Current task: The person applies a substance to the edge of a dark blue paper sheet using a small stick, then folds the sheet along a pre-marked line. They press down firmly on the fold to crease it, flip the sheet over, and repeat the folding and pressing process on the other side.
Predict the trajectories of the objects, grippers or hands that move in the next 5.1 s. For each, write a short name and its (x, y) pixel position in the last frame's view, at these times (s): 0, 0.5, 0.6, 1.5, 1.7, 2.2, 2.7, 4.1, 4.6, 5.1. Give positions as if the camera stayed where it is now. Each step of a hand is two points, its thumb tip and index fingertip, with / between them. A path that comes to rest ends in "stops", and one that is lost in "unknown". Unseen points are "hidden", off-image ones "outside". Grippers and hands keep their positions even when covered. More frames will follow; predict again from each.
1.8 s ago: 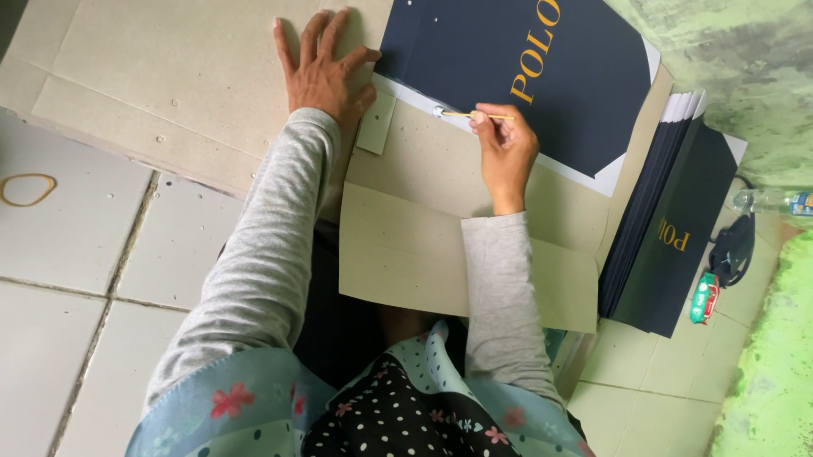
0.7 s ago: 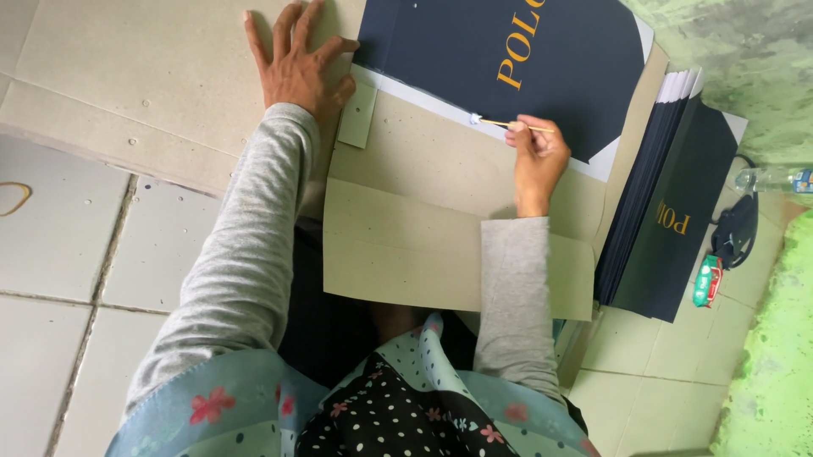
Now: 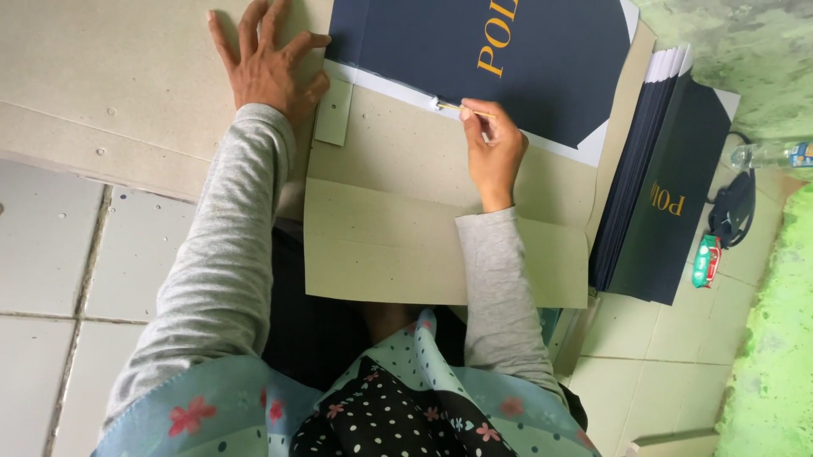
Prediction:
small wooden glue stick: (459, 108) (516, 130) (537, 137) (475, 110) (512, 127) (474, 103) (494, 109) (520, 126) (556, 143) (487, 117)
right hand: (468, 111)/(464, 106) (530, 131)/(528, 126) (550, 140)/(549, 135) (488, 112)/(487, 106) (525, 127)/(525, 123) (491, 99)/(489, 98) (511, 107)/(511, 105) (534, 125)/(535, 122) (565, 150)/(560, 140) (497, 117)/(497, 115)

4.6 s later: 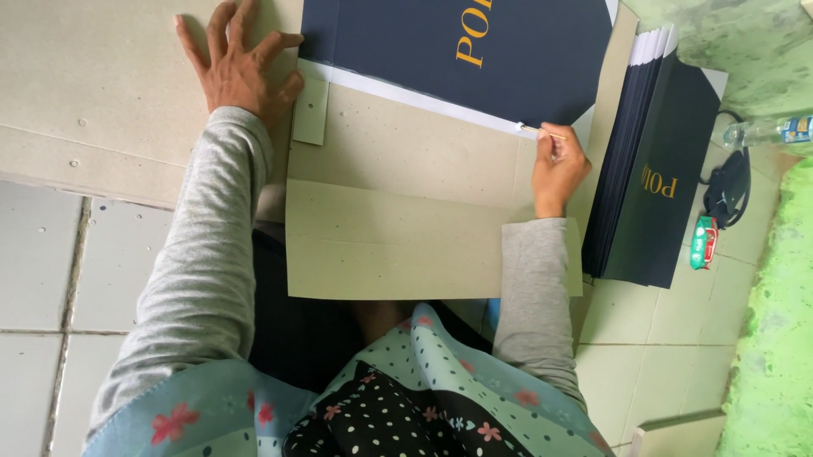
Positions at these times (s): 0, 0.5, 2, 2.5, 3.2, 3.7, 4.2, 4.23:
small wooden glue stick: (539, 131) (466, 109) (544, 138) (500, 128) (525, 137) (508, 130) (529, 146) (527, 145)
right hand: (549, 138)/(542, 128) (476, 108)/(476, 106) (548, 146)/(542, 137) (516, 143)/(515, 137) (525, 158)/(526, 145) (519, 148)/(521, 141) (536, 164)/(536, 157) (534, 163)/(534, 156)

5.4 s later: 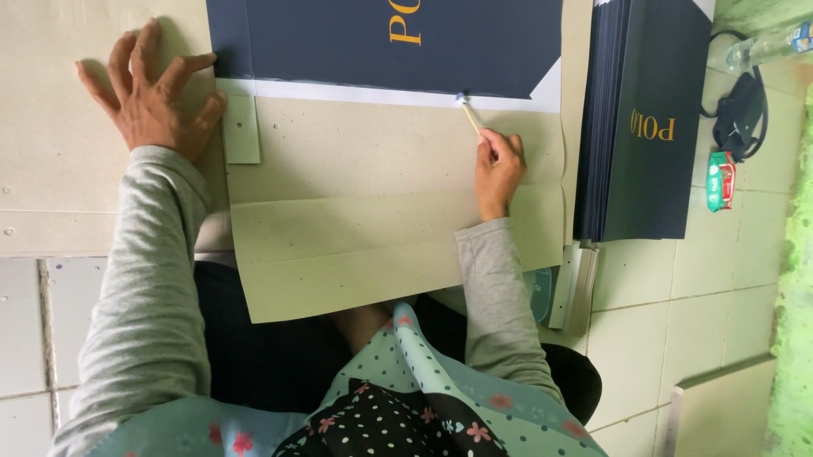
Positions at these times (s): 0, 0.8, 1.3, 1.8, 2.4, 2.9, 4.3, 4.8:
small wooden glue stick: (473, 118) (484, 118) (515, 119) (522, 117) (509, 117) (501, 116) (464, 124) (542, 124)
right hand: (485, 140)/(481, 131) (494, 140)/(488, 131) (524, 140)/(521, 130) (526, 139)/(522, 129) (516, 137)/(514, 128) (504, 140)/(502, 129) (478, 145)/(471, 136) (547, 144)/(544, 133)

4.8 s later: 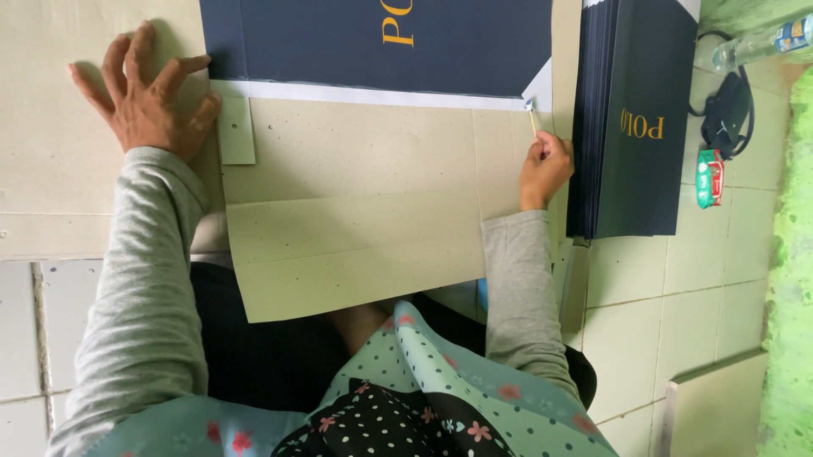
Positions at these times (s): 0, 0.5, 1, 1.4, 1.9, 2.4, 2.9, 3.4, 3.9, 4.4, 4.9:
small wooden glue stick: (535, 123) (502, 120) (533, 117) (539, 117) (525, 120) (546, 118) (550, 120) (529, 121) (563, 126) (552, 120) (533, 118)
right hand: (540, 143)/(537, 132) (513, 140)/(509, 131) (534, 139)/(532, 129) (544, 139)/(541, 129) (532, 141)/(528, 131) (550, 140)/(544, 130) (561, 138)/(556, 129) (540, 142)/(535, 131) (573, 146)/(568, 132) (562, 136)/(558, 126) (544, 137)/(539, 126)

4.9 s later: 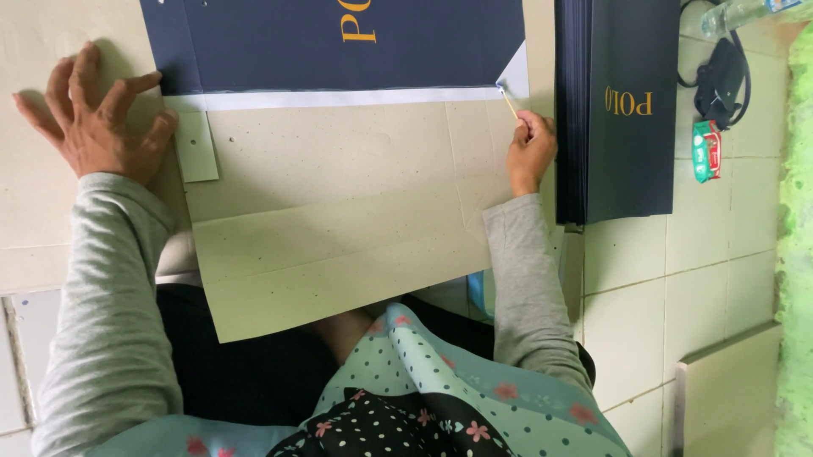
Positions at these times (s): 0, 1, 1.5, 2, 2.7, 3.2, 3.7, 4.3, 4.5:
small wooden glue stick: (511, 105) (527, 106) (522, 108) (484, 111) (468, 107) (590, 151) (545, 297) (542, 288) hidden
dark blue POLO paper sheet: (347, 93) (347, 93) (347, 93) (347, 93) (347, 93) (347, 93) (347, 93) (347, 93) (378, 183)
left hand: (167, 122)/(153, 89) (168, 122)/(153, 83) (169, 121)/(153, 84) (169, 123)/(152, 84) (166, 121)/(152, 83) (172, 127)/(153, 74) (159, 175)/(128, 146) (208, 238)/(174, 208) (202, 264)/(204, 221)
right hand: (524, 124)/(517, 113) (536, 129)/(528, 117) (532, 129)/(525, 118) (501, 131)/(493, 120) (484, 128)/(475, 113) (600, 172)/(602, 154) (561, 303)/(562, 291) (583, 279)/(593, 270) (502, 285)/(511, 267)

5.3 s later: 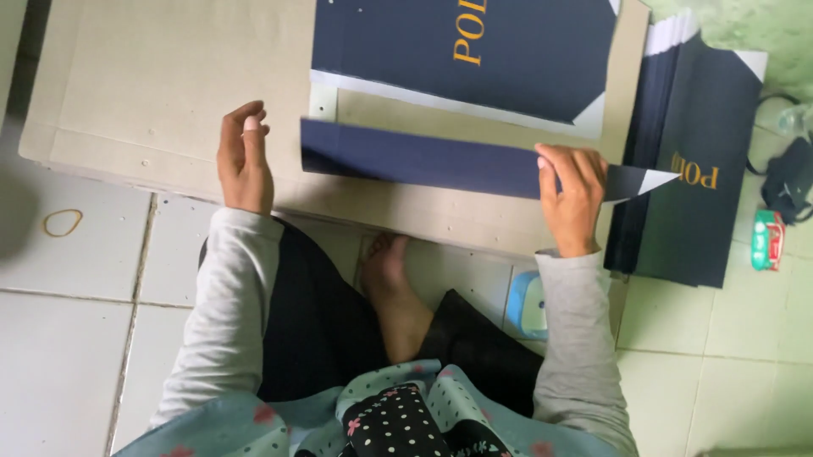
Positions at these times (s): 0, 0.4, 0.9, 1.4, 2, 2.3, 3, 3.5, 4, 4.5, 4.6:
dark blue POLO paper sheet: (460, 95) (453, 82) (454, 75) (461, 96) (456, 113) stops
left hand: (250, 119)/(257, 99) (338, 108)/(299, 51) (331, 125)/(302, 53) (335, 123)/(325, 74) (329, 143)/(308, 122) (325, 136)/(310, 122) (325, 125)/(310, 120) stops
right hand: (542, 157)/(536, 147) (489, 102)/(496, 103) (479, 103)/(487, 110) (480, 124)/(486, 133) (474, 141)/(482, 150) stops

